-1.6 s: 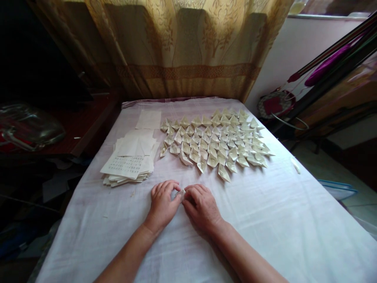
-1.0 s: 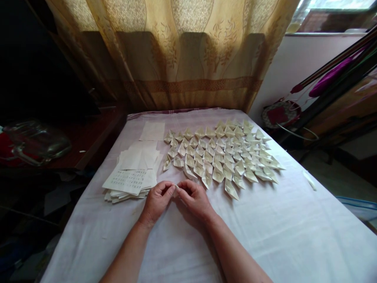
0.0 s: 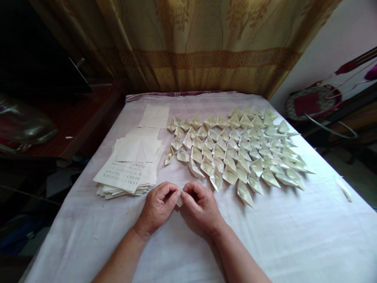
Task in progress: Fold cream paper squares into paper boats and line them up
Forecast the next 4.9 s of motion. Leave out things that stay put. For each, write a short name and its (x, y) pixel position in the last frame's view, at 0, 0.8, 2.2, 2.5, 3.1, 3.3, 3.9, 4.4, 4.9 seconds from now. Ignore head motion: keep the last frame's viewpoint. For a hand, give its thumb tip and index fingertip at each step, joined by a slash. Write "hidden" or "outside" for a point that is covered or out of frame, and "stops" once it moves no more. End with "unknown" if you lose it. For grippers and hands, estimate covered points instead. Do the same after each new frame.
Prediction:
small cream paper boat: (180, 199) (179, 188) (181, 193) (182, 195) (179, 196) (179, 196) (180, 192) (181, 190) (183, 193)
left hand: (178, 192)/(179, 197) (169, 183)/(169, 185) (176, 197)/(180, 193) (177, 199)/(180, 195) (176, 203)/(180, 195) (176, 200)/(178, 196) (176, 188)/(174, 192) (176, 186)/(174, 189) (177, 189)/(176, 190)
right hand: (183, 194)/(185, 200) (190, 186)/(191, 191) (188, 188)/(185, 190) (188, 193)/(182, 187) (184, 199)/(181, 198) (183, 197)/(181, 199) (184, 189)/(185, 195) (185, 187)/(185, 195) (190, 194)/(185, 192)

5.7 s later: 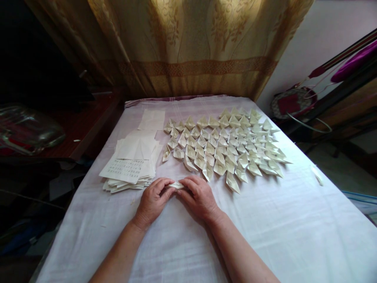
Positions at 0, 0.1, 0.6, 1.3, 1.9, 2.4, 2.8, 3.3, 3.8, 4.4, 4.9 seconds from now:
small cream paper boat: (176, 186) (176, 186) (177, 188) (176, 188) (176, 190) (177, 191) (178, 190) (178, 198) (173, 200) (177, 198) (182, 204)
left hand: (172, 187)/(174, 183) (173, 187)/(175, 184) (175, 189)/(176, 187) (176, 190)/(176, 190) (175, 191)/(175, 193) (171, 187)/(172, 192) (171, 190)/(174, 191) (169, 210)/(175, 202) (166, 217)/(173, 203) (167, 208)/(170, 201) (172, 204)/(177, 203)
right hand: (178, 189)/(178, 185) (178, 190)/(177, 185) (178, 189)/(177, 188) (178, 189)/(177, 190) (178, 190)/(178, 195) (182, 189)/(182, 191) (183, 189)/(180, 189) (185, 200)/(183, 202) (177, 218)/(172, 196) (187, 213)/(185, 193) (194, 202)/(189, 192)

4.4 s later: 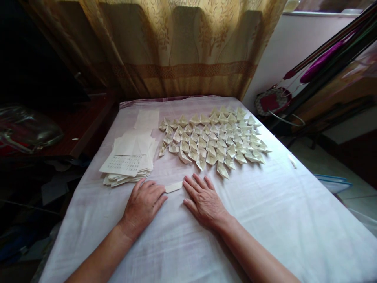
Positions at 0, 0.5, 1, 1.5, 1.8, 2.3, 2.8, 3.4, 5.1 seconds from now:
small cream paper boat: (173, 187) (179, 192) (176, 192) (177, 189) (177, 189) (177, 187) (178, 185) (180, 181) hidden
left hand: (165, 196)/(167, 190) (169, 191)/(173, 191) (171, 192)/(174, 192) (175, 194)/(177, 193) (173, 193)/(176, 194) (171, 191)/(173, 191) (171, 192)/(177, 186) (169, 191)/(175, 183) unknown
right hand: (184, 200)/(181, 183) (189, 189)/(184, 181) (180, 190)/(179, 194) (183, 186)/(181, 190) (184, 185)/(181, 188) (185, 195)/(181, 191) (183, 193)/(181, 195) (186, 190)/(184, 192) unknown

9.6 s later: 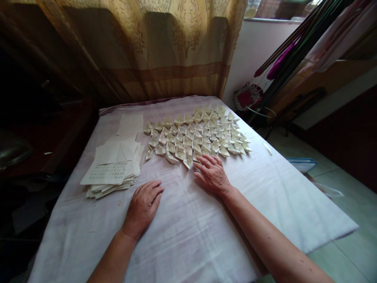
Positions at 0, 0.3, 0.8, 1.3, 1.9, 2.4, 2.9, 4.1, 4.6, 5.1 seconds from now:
right hand: (195, 171)/(193, 163) (205, 159)/(205, 153) (215, 150)/(213, 147) (224, 145)/(222, 143) (233, 138)/(233, 136) (222, 138)/(222, 134) (210, 143)/(210, 138) (171, 158)/(171, 149) (166, 156)/(166, 148) (180, 147)/(179, 143)

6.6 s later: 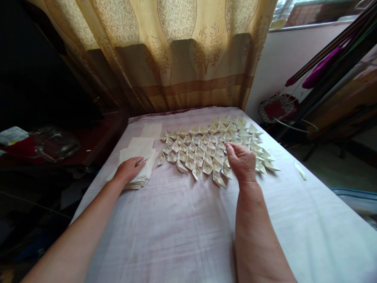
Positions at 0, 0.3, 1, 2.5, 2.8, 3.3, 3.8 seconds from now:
blank cream paper square: (136, 156) (138, 160) (146, 166) (168, 196) (167, 196) (168, 202) (169, 200)
cream paper square with writing: (124, 175) (133, 170) hidden (149, 151) stops
left hand: (144, 161)/(144, 159) (138, 156)/(136, 154) (125, 163)/(126, 168) (156, 210)/(162, 208) (159, 208)/(162, 212) (157, 201)/(160, 183) (180, 227)/(181, 205)
right hand: (227, 144)/(224, 145) (226, 145)/(223, 145) (192, 154)/(189, 149) (176, 209)/(167, 206) (184, 204)/(186, 213) (185, 200)/(189, 209) (186, 200)/(184, 199)

